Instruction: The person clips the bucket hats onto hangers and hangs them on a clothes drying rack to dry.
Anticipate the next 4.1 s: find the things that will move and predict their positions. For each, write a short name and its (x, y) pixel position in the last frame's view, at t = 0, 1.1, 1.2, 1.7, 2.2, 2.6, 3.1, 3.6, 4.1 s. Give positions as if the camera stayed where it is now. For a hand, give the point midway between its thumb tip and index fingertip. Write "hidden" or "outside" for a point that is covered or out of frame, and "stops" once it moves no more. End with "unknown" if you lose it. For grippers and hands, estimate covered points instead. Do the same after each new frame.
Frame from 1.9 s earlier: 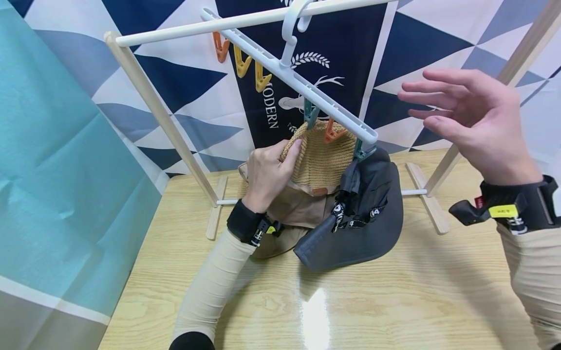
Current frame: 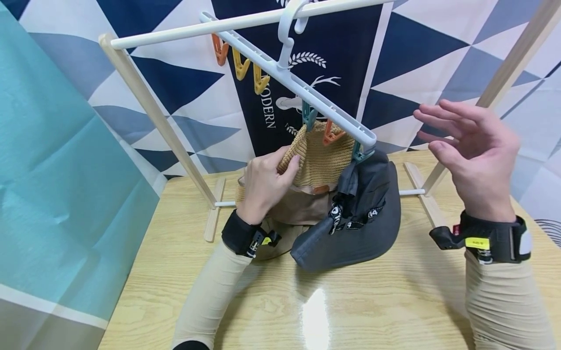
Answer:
tan knitted bucket hat: hidden (311, 171) (312, 170) (312, 172) (315, 173) (321, 176) stops
dark gray bucket hat: (356, 211) (356, 211) (356, 211) (354, 209) (356, 209) (368, 197) (371, 195) (374, 197) (374, 190)

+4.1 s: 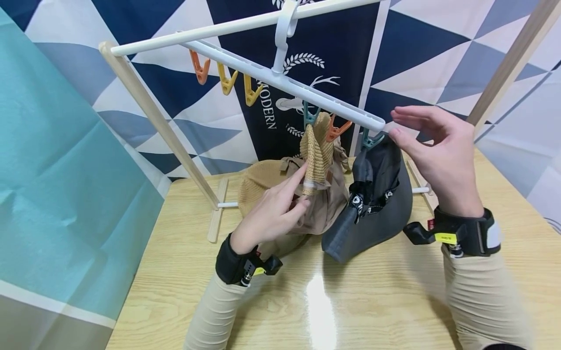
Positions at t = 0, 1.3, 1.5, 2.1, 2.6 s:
right hand: (402, 119) (387, 112) (388, 108) (386, 97) (394, 87)

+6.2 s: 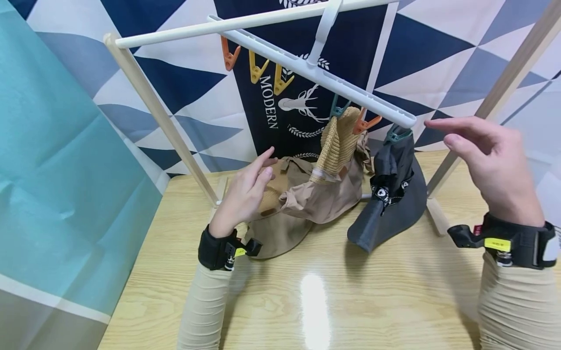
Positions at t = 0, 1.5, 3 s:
left hand: (281, 157) (251, 159) (260, 181)
right hand: (448, 128) (430, 133) (423, 137)

